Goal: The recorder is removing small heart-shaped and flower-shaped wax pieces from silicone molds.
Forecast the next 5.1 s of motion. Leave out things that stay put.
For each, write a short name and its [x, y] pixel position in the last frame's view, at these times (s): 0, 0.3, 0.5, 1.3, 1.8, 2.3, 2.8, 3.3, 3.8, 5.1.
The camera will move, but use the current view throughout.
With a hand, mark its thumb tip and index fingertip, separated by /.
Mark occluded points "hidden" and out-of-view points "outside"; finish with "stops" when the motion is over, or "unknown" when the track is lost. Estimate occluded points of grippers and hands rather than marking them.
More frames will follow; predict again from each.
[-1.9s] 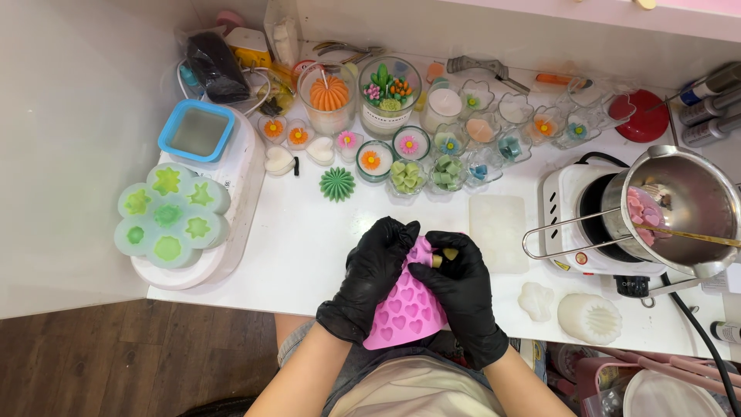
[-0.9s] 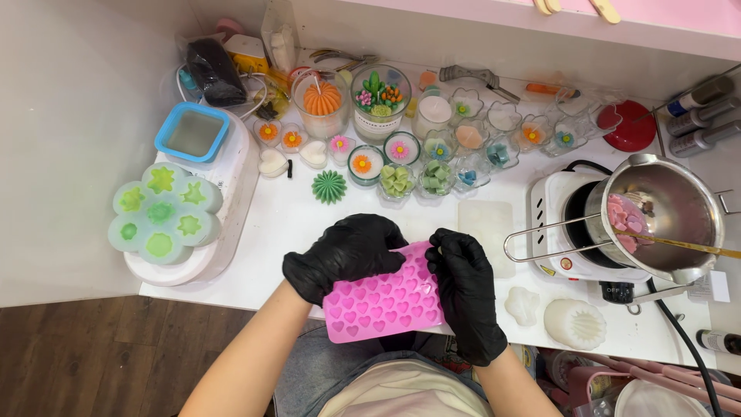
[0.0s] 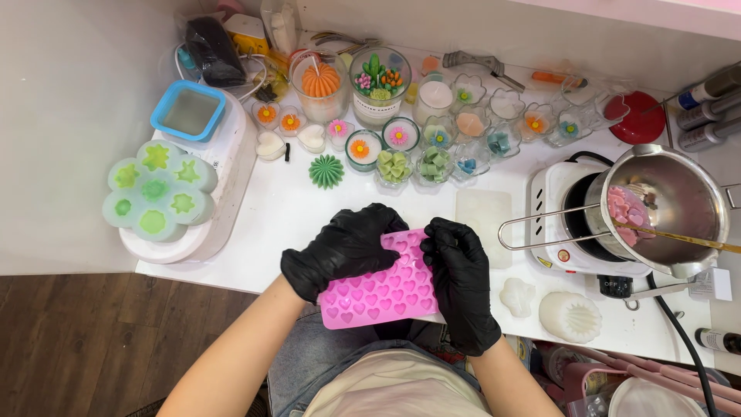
pink silicone heart mold: [380, 281] [379, 275] [378, 276] [383, 284] [387, 290] [373, 285] [356, 275] [360, 286] stops
translucent flower-shaped silicone mold: [156, 190] [156, 190] [156, 190] [156, 190] [156, 190] [156, 190] [168, 224] [251, 283] [408, 345] [452, 398]
small olive-yellow wax heart: hidden hidden [437, 231] [357, 201] [365, 205] [375, 209] stops
round green wax rosette: [123, 207] [123, 207] [123, 207] [123, 207] [123, 207] [123, 207] [200, 246] [284, 288] [374, 333] [436, 383]
spiky green wax succulent: [152, 221] [152, 221] [152, 221] [152, 221] [152, 221] [181, 247] [215, 276] [252, 309] [374, 346] [406, 372]
light green wax succulent flower: [183, 203] [183, 203] [183, 203] [183, 203] [183, 203] [197, 217] [210, 231] [289, 304] [405, 372] hidden
left hand: [394, 260]/[398, 227] [394, 249]/[398, 223] [390, 228]/[388, 195] [330, 188]/[342, 195] [331, 207]/[353, 189] [216, 258]/[200, 246] [236, 239]/[99, 198] [310, 314]/[212, 260] outside/[359, 351] outside/[449, 394]
right hand: [440, 242]/[439, 224] [436, 243]/[435, 223] [446, 231]/[436, 212] [451, 292]/[447, 270] [432, 335]/[436, 302] [405, 326]/[406, 290] [393, 320]/[401, 272] [422, 314]/[429, 283] [461, 348]/[449, 323] outside/[481, 370]

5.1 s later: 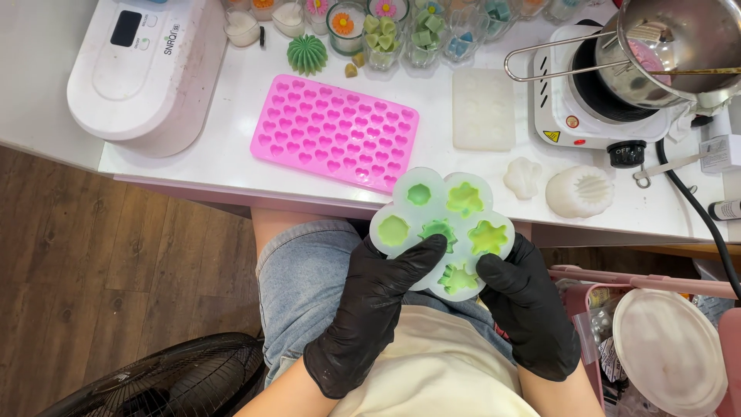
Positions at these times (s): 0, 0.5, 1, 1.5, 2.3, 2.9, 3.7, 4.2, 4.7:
translucent flower-shaped silicone mold: [439, 235] [434, 230] [431, 232] [423, 223] [430, 273] [438, 287] [435, 311] [433, 326] [430, 321]
round green wax rosette: [419, 195] [422, 187] [427, 184] [433, 176] [470, 264] [483, 272] [448, 303] [454, 319] [446, 300]
spiky green wax succulent: [393, 231] [391, 224] [385, 215] [384, 198] [428, 249] [428, 257] [414, 300] [405, 325] [402, 315]
light green wax succulent flower: hidden hidden [399, 260] [381, 240] hidden hidden hidden hidden hidden
left hand: [434, 252]/[435, 222] [427, 242]/[428, 213] [404, 227]/[412, 209] [432, 254]/[420, 216] [442, 276]/[434, 231] [440, 287]/[438, 242] [450, 288]/[438, 275] [451, 297]/[454, 293] [444, 270]/[439, 276]
right hand: [486, 262]/[470, 228] [497, 253]/[479, 224] [509, 246]/[490, 232] [479, 258]/[475, 232] [476, 253]/[465, 228] [492, 252]/[470, 241] [455, 309]/[445, 281] [469, 315]/[441, 290] [463, 286]/[445, 273]

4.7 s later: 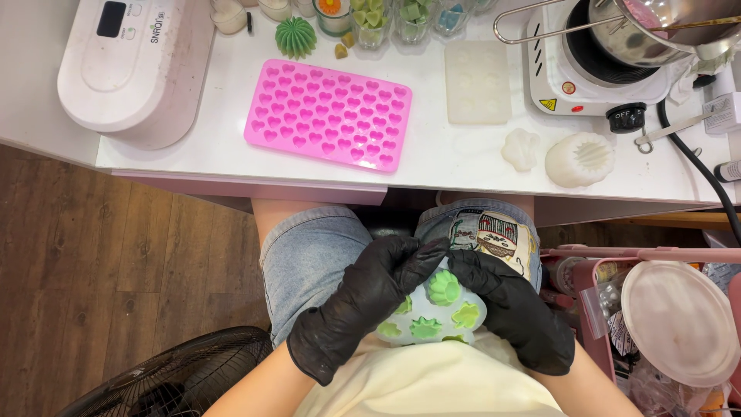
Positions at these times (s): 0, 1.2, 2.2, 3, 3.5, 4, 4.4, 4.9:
translucent flower-shaped silicone mold: [428, 309] [420, 313] [375, 250] [419, 261] [420, 292] [418, 298] stops
round green wax rosette: [442, 287] [433, 289] [389, 68] [381, 65] stops
spiky green wax succulent: [402, 306] [397, 292] [338, 244] [410, 243] [426, 266] stops
light green wax succulent flower: hidden hidden [351, 276] [388, 264] [396, 280] [394, 281] [393, 282] hidden
left hand: [440, 258]/[436, 265] [431, 253]/[417, 267] [341, 194]/[367, 197] [396, 228]/[404, 217] [422, 237]/[420, 247] [415, 231]/[424, 231] [421, 233]/[430, 244] [420, 237]/[426, 241]
right hand: [461, 274]/[444, 262] [432, 304]/[437, 268] [393, 85]/[407, 55] [448, 232]/[451, 202] [451, 263]/[441, 246] [447, 259]/[439, 247] [442, 278]/[431, 258] [439, 276]/[435, 253]

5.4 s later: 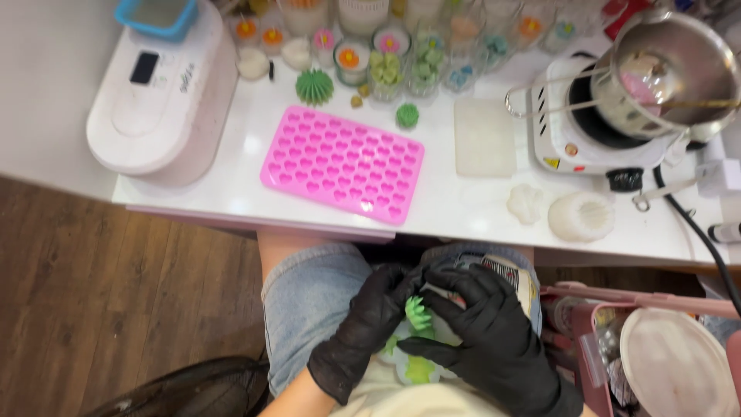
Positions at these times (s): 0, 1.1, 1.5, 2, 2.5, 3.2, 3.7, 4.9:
translucent flower-shaped silicone mold: [419, 339] [423, 291] [442, 284] [428, 283] [430, 298] [426, 305] [417, 286] [437, 251]
spiky green wax succulent: [418, 310] [448, 129] stops
light green wax succulent flower: hidden [390, 285] [413, 265] [422, 253] [444, 271] [439, 264] [427, 247] [490, 183]
left hand: [410, 284]/[408, 274] [385, 242]/[403, 233] [399, 248]/[401, 230] [410, 250]/[407, 245] [426, 275]/[428, 262] [408, 271]/[417, 261] [400, 249]/[405, 243] [412, 222]/[411, 221]
right hand: [415, 340]/[415, 290] [466, 191]/[455, 174] [460, 266]/[452, 244] [457, 297]/[473, 260] [434, 300]/[456, 253] [439, 285]/[442, 251] [415, 267]/[429, 230] [499, 184]/[499, 163]

